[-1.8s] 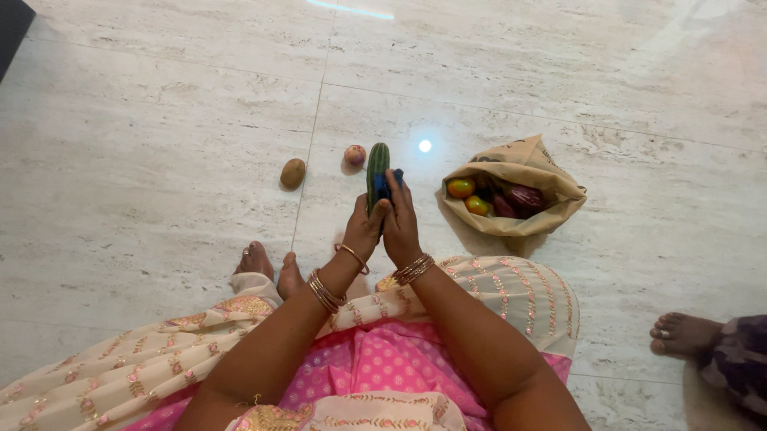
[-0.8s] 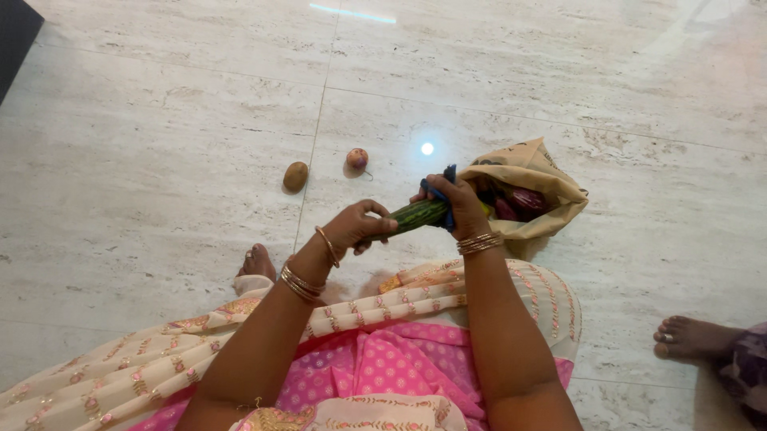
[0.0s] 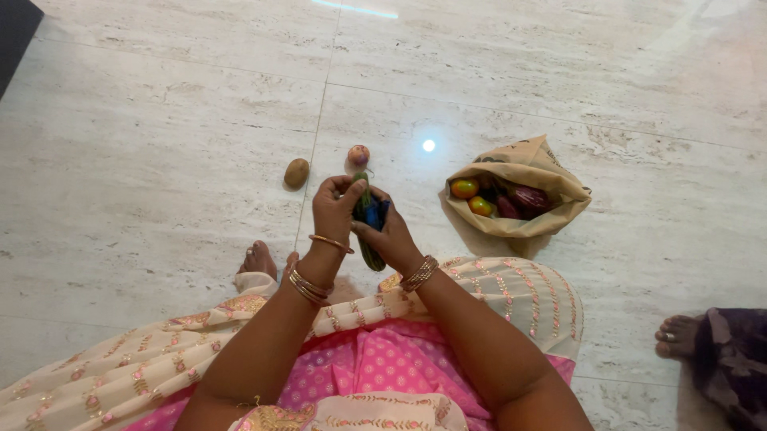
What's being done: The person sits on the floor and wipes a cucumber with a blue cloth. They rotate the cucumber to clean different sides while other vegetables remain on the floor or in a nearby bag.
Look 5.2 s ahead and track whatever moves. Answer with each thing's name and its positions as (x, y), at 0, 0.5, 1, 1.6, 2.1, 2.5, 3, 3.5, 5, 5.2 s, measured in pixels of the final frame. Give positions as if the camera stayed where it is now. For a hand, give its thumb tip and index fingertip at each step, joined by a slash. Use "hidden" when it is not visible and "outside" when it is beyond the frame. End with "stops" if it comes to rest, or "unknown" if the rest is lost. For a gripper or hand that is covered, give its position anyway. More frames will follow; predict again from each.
green cucumber: (366, 220) (374, 204) (360, 200) (340, 189) (368, 205) (362, 200) (361, 199) (354, 204) (381, 211) (360, 200)
blue cloth: (374, 212) (397, 202) (412, 186) (407, 180) (402, 188) (391, 193) (387, 199) (368, 198) (402, 184) (370, 202)
left hand: (360, 182)/(355, 181) (382, 190)/(387, 193) (370, 191)/(381, 180) (350, 181)/(353, 173) (380, 196)/(378, 179) (377, 192)/(372, 178) (379, 187)/(371, 176) (347, 179)/(359, 180) (374, 187)/(385, 182) (348, 176)/(363, 173)
right hand: (355, 225)/(366, 190) (386, 198)/(376, 195) (440, 172)/(413, 157) (418, 184)/(419, 167) (406, 188)/(416, 171) (397, 188)/(401, 172) (392, 198)/(386, 188) (373, 214)/(364, 200) (399, 191)/(397, 167) (377, 207)/(368, 189)

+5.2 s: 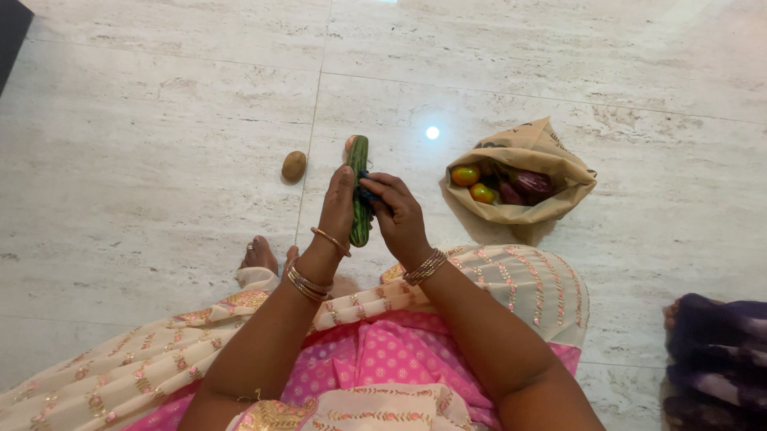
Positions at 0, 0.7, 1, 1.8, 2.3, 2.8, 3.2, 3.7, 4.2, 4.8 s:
green cucumber: (358, 192) (356, 195) (383, 206) (395, 194) (384, 190) (365, 192) (396, 205) (369, 192) (364, 190) (391, 204)
blue cloth: (368, 193) (368, 197) (396, 179) (416, 174) (403, 178) (376, 192) (420, 170) (385, 188) (382, 188) (415, 174)
left hand: (344, 167)/(361, 163) (347, 168)/(358, 170) (409, 205)/(380, 180) (408, 222)/(391, 191) (395, 212)/(380, 184) (380, 205)/(366, 195) (405, 227)/(393, 208) (386, 207)/(371, 196) (383, 201)/(368, 192) (401, 232)/(388, 202)
right hand: (375, 198)/(366, 179) (373, 199)/(364, 182) (399, 183)/(393, 167) (411, 172)/(407, 156) (402, 178)/(397, 163) (383, 194)/(374, 179) (417, 170)/(414, 154) (386, 189)/(378, 175) (384, 191)/(377, 178) (412, 172)/(411, 156)

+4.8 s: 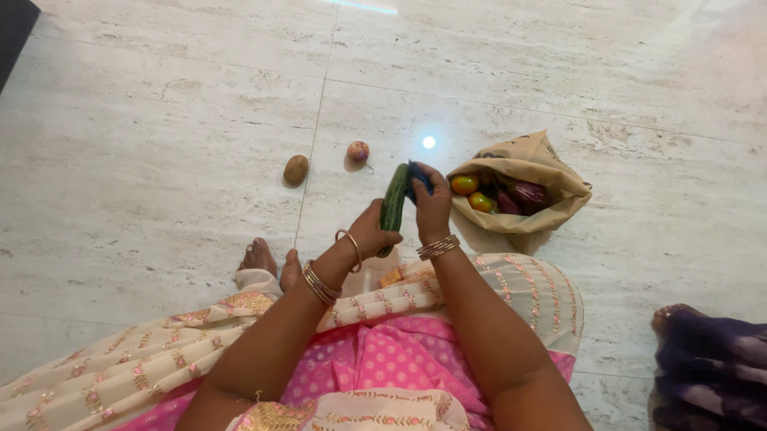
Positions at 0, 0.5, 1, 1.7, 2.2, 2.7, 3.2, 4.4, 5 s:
green cucumber: (392, 210) (389, 203) (356, 184) (369, 187) (402, 208) (387, 200) (366, 198) (383, 198) (392, 212)
blue cloth: (417, 181) (411, 186) (380, 202) (388, 196) (428, 179) (412, 186) (384, 196) (405, 195) (417, 186)
left hand: (402, 238)/(389, 207) (402, 232)/(383, 193) (372, 200)/(357, 179) (383, 210)/(367, 188) (409, 239)/(398, 209) (400, 228)/(385, 200) (385, 208)/(368, 194) (392, 225)/(377, 190) (397, 234)/(387, 200)
right hand: (414, 179)/(413, 164) (410, 184)/(407, 171) (381, 199)/(374, 188) (389, 194)/(382, 184) (428, 172)/(424, 158) (411, 180)/(407, 170) (386, 197)/(379, 189) (404, 186)/(399, 175) (417, 179)/(412, 169)

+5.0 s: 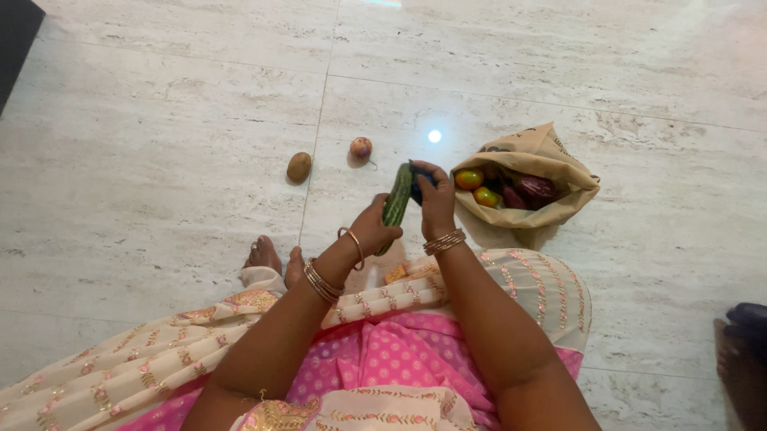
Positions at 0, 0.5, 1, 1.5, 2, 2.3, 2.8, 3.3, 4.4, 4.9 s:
green cucumber: (394, 208) (397, 209) (379, 203) (370, 200) (382, 202) (389, 212) (371, 201) (372, 201) (398, 212) (383, 205)
blue cloth: (419, 182) (424, 182) (398, 194) (389, 197) (400, 189) (409, 189) (390, 194) (390, 192) (420, 181) (403, 188)
left hand: (400, 231)/(390, 196) (407, 230)/(392, 198) (392, 215)/(379, 199) (389, 208)/(380, 203) (397, 221)/(381, 202) (404, 229)/(392, 213) (391, 212)/(388, 203) (389, 214)/(375, 197) (408, 230)/(401, 210) (400, 208)/(391, 199)
right hand: (419, 175)/(414, 165) (421, 174)/(416, 164) (398, 187)/(391, 178) (386, 195)/(378, 187) (398, 186)/(392, 175) (404, 182)/(398, 172) (387, 195)/(379, 186) (381, 195)/(380, 180) (417, 173)/(412, 161) (402, 182)/(395, 170)

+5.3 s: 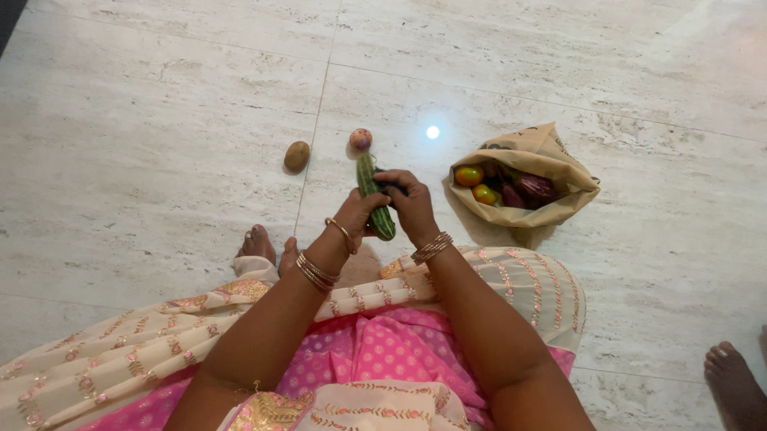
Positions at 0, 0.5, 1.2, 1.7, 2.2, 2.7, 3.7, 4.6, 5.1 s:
green cucumber: (373, 196) (405, 211) (399, 205) (384, 201) (368, 193) (382, 197) (369, 183) (391, 200) (371, 190)
blue cloth: (386, 184) (423, 179) (421, 172) (405, 181) (388, 186) (407, 182) (388, 181) (415, 172) (391, 182)
left hand: (386, 196)/(384, 194) (418, 231)/(406, 209) (413, 230)/(399, 191) (399, 213)/(388, 195) (388, 201)/(369, 192) (395, 221)/(380, 192) (379, 200)/(364, 181) (404, 222)/(390, 201) (387, 207)/(370, 183)
right hand: (389, 187)/(380, 177) (419, 168)/(415, 156) (416, 168)/(417, 153) (402, 178)/(397, 165) (385, 188)/(377, 177) (402, 174)/(398, 161) (386, 185)/(379, 174) (409, 172)/(405, 160) (387, 185)/(379, 173)

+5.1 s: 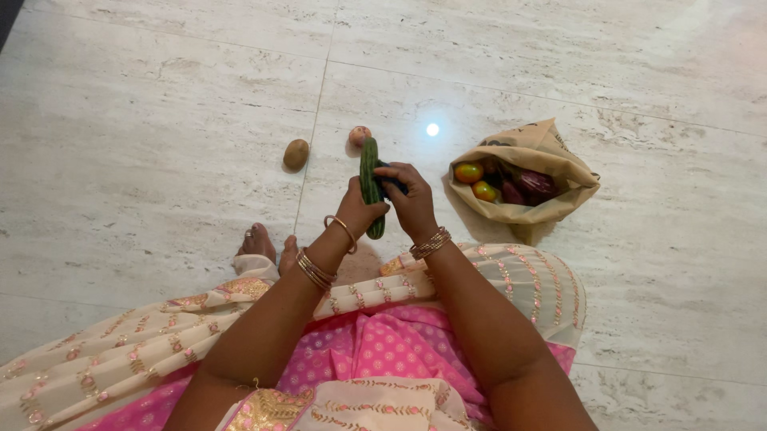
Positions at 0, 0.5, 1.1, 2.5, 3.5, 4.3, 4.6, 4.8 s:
green cucumber: (372, 188) (375, 186) (387, 196) (386, 195) (377, 186) (390, 196) (371, 181) (379, 185)
blue cloth: (391, 180) (394, 176) (408, 173) (403, 177) (400, 180) (418, 171) (392, 178) (401, 178)
left hand: (387, 205)/(370, 181) (398, 207)/(373, 179) (406, 218)/(382, 190) (401, 207)/(387, 197) (394, 211)/(373, 177) (402, 217)/(385, 189) (387, 195)/(366, 182) (394, 206)/(373, 187)
right hand: (387, 183)/(379, 171) (392, 179)/(385, 166) (403, 172)/(399, 159) (398, 176)/(394, 162) (395, 178)/(391, 169) (411, 168)/(409, 157) (389, 181)/(384, 170) (397, 177)/(393, 166)

